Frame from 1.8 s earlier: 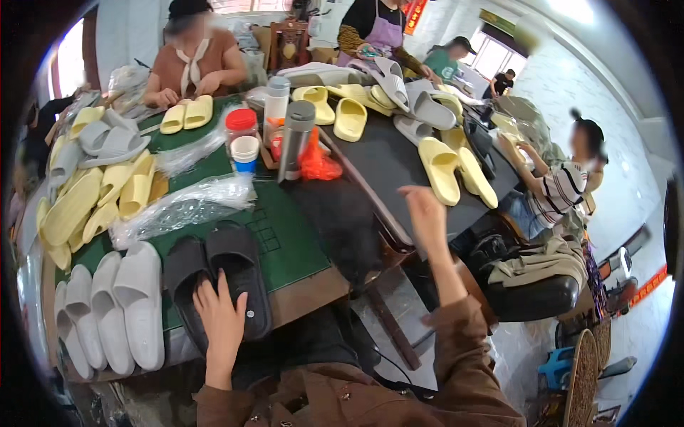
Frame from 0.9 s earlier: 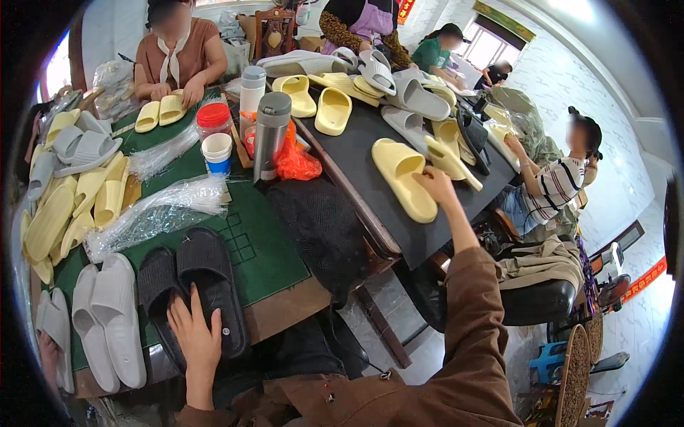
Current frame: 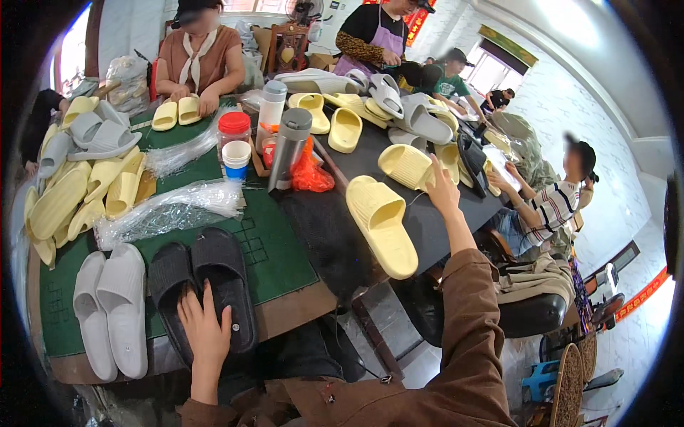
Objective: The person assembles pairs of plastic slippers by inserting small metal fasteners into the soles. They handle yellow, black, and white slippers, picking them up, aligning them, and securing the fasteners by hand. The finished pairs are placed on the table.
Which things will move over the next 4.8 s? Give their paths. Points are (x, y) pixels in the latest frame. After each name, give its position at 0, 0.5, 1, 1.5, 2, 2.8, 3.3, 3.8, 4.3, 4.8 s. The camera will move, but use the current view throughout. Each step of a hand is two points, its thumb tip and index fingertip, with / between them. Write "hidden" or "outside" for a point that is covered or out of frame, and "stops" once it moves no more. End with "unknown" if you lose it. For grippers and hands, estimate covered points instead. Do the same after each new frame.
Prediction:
black slipper: (172, 286) (172, 286) (172, 286) (174, 293) (135, 295) (81, 314) (77, 327) stops
black slipper: (224, 286) (224, 286) (224, 286) (229, 284) (184, 291) (113, 300) (103, 313) stops
yellow slipper: (382, 225) (382, 225) (382, 225) (380, 223) (249, 295) (217, 285) (217, 285) (187, 307) stops
yellow slipper: (409, 168) (408, 196) (403, 197) (405, 215) (258, 266) (257, 267) (234, 291) (226, 301) stops
thin clear plastic tie: hidden hidden hidden hidden hidden hidden hidden (231, 235) (241, 222) (247, 215)
left hand: (222, 310)/(202, 284) (225, 310)/(204, 283) (226, 309)/(204, 283) (232, 307)/(209, 281) (172, 310)/(163, 289) (105, 329)/(97, 309) (157, 306)/(145, 286) (207, 284)/(201, 264) (199, 280)/(189, 263) (184, 261)/(177, 246)
right hand: (430, 183)/(432, 154) (411, 183)/(409, 182) (412, 220)/(416, 208) (393, 206)/(401, 209) (259, 270)/(272, 267) (279, 232)/(271, 223) (259, 264)/(245, 250) (238, 190)/(223, 184) (196, 237)/(188, 229) (196, 239)/(198, 240)

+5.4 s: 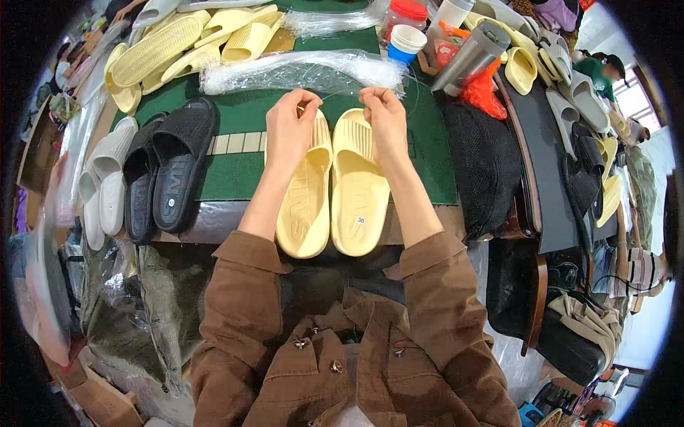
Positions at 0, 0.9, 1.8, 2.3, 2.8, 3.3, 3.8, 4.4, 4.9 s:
yellow slipper: (305, 187) (305, 187) (305, 187) (305, 187) (305, 187) (294, 168) (296, 177) (214, 170) (174, 166)
yellow slipper: (359, 185) (359, 185) (359, 185) (359, 185) (359, 185) (361, 179) (361, 177) (271, 167) (225, 159)
black slipper: (574, 199) (574, 199) (574, 188) (544, 180) (553, 183) (541, 173) (531, 195) (363, 186) (303, 162)
black slipper: (589, 160) (589, 160) (589, 160) (589, 160) (576, 167) (565, 161) (559, 188) (418, 172) (363, 178)
left hand: (314, 104)/(314, 102) (315, 111)/(319, 108) (321, 113)/(325, 113) (318, 113)/(322, 112) (321, 113)/(325, 111) (337, 195)/(337, 153) (356, 211)/(339, 171) (262, 190)/(251, 162) (209, 176)/(201, 152)
right hand: (362, 93)/(360, 89) (340, 105)/(342, 99) (584, 192)/(590, 202) (554, 184)/(555, 201) (570, 188)/(580, 178) (570, 184)/(573, 172) (550, 193)/(551, 185) (389, 168)/(410, 174) (339, 166)/(345, 158)

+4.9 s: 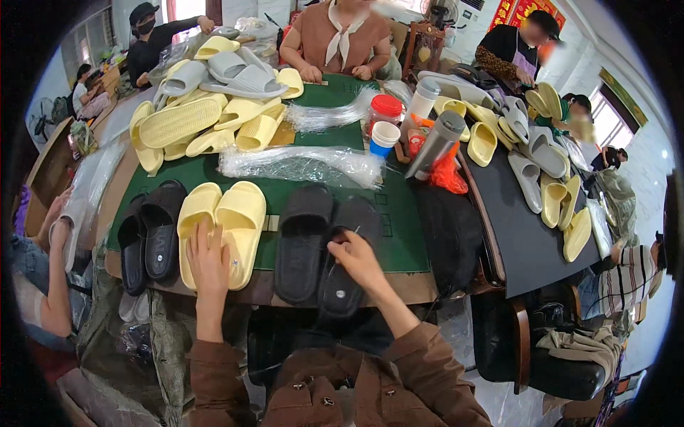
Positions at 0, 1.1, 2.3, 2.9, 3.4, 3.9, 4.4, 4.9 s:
black slipper: (351, 254) (365, 255) stops
thin clear plastic tie: hidden hidden (329, 258) (337, 277) (356, 266) (331, 320) (338, 264) (345, 218)
left hand: (225, 245)/(220, 224) (347, 276)/(330, 246) (268, 259)/(276, 239) (329, 279)/(331, 262) (339, 289)/(347, 273) (306, 266)/(306, 254) (350, 273)/(322, 226) (347, 245)/(330, 237)
right hand: (332, 246)/(336, 239) (425, 146)/(417, 144) (388, 281)/(376, 280) (356, 271)/(339, 264) (360, 259)/(348, 257) (362, 268)/(358, 256) (349, 237)/(351, 241) (347, 236)/(350, 240)

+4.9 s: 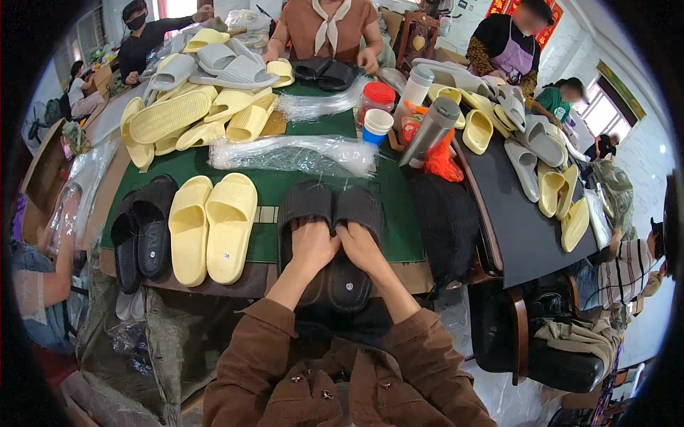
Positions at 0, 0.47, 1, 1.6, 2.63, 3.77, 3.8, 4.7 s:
thin clear plastic tie: (337, 208) (349, 184) (327, 182) (331, 185) (329, 179) (326, 182) (325, 182) (340, 174)
left hand: (340, 235)/(322, 228) (342, 230)/(324, 225) (344, 234)/(325, 226) (342, 234)/(324, 227) (325, 178)/(324, 178) (325, 180)/(321, 181) (324, 180)/(321, 181) (323, 186)/(327, 183)
right hand: (339, 226)/(343, 230) (362, 179)/(362, 177) (331, 169)/(330, 170) (331, 172)/(330, 179) (334, 177)/(332, 172) (331, 181)/(332, 175) (330, 182)/(331, 176) (363, 163)/(358, 165)

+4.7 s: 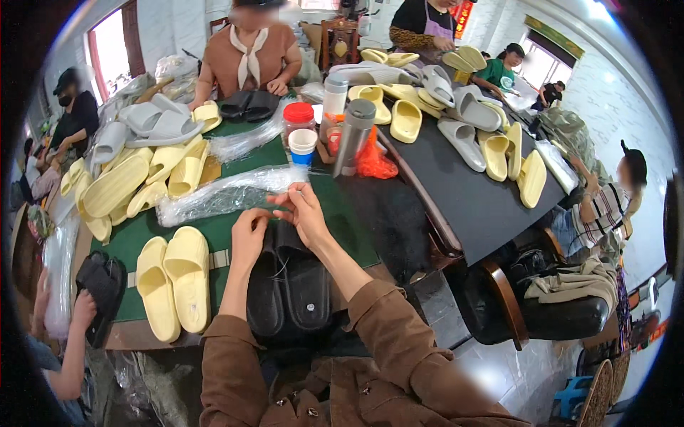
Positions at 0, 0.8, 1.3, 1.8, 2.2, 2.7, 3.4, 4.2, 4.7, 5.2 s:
black slipper: (266, 280) (266, 280) (248, 268) (156, 278) (140, 282) stops
black slipper: (305, 273) (305, 273) (299, 267) (191, 275) (172, 275) stops
yellow slipper: (495, 155) (495, 155) (495, 155) (493, 152) (491, 147) (496, 158) (478, 157) (480, 174) (486, 163) (522, 111)
yellow slipper: (514, 151) (514, 151) (514, 151) (514, 151) (514, 151) (514, 151) (499, 144) (515, 172) (517, 172) (499, 190)
gray slipper: (462, 143) (462, 143) (462, 143) (462, 143) (462, 143) (458, 141) (455, 174) (452, 195) (432, 210) (432, 210)
gray slipper: (473, 111) (473, 111) (473, 111) (473, 111) (473, 111) (473, 111) (466, 114) (412, 150) (421, 156) (421, 156)
thin clear plastic tie: (274, 203) (409, 209) (412, 201) (450, 226) hidden hidden hidden hidden hidden hidden
left hand: (263, 219)/(266, 215) (258, 228)/(259, 221) (293, 292)/(278, 267) (181, 297)/(174, 278) (152, 303)/(145, 290) (155, 304)/(149, 292) (162, 298)/(154, 287) (162, 295)/(153, 282) (161, 291)/(153, 279) (162, 289)/(162, 278)
right hand: (292, 187)/(288, 190) (500, 202)/(499, 197) (471, 204)/(467, 197) (493, 177)/(496, 172) (478, 149)/(492, 147) (468, 137)/(485, 137) (472, 162)/(483, 167) (467, 185)/(477, 179) (491, 170)/(490, 157) (564, 143)/(556, 107)

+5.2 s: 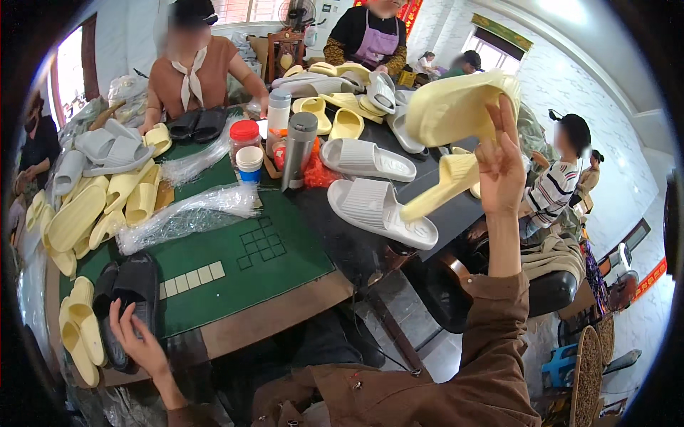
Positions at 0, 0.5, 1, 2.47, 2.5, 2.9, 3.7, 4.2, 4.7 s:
yellow slipper: (462, 109) (291, 255) (181, 338) (211, 325) (211, 325) (227, 310) (219, 299) stops
yellow slipper: (444, 186) (219, 273) (224, 289) (257, 271) (258, 271) (261, 275) (261, 278) (265, 281) (266, 285)
left hand: (133, 317)/(131, 306) (191, 300)/(220, 251) (167, 312)/(185, 284) (186, 304)/(167, 288) (188, 304)/(168, 287) (204, 290)/(196, 274) (233, 271)/(221, 248) (264, 263)/(251, 244) (268, 270)/(249, 249)
right hand: (506, 134)/(496, 100) (308, 265)/(286, 210) (258, 287)/(242, 271) (276, 261)/(277, 253) (280, 255)/(282, 246) (282, 267)/(286, 247) (304, 235)/(286, 217) (207, 103)/(237, 22) (260, 211)/(259, 201)

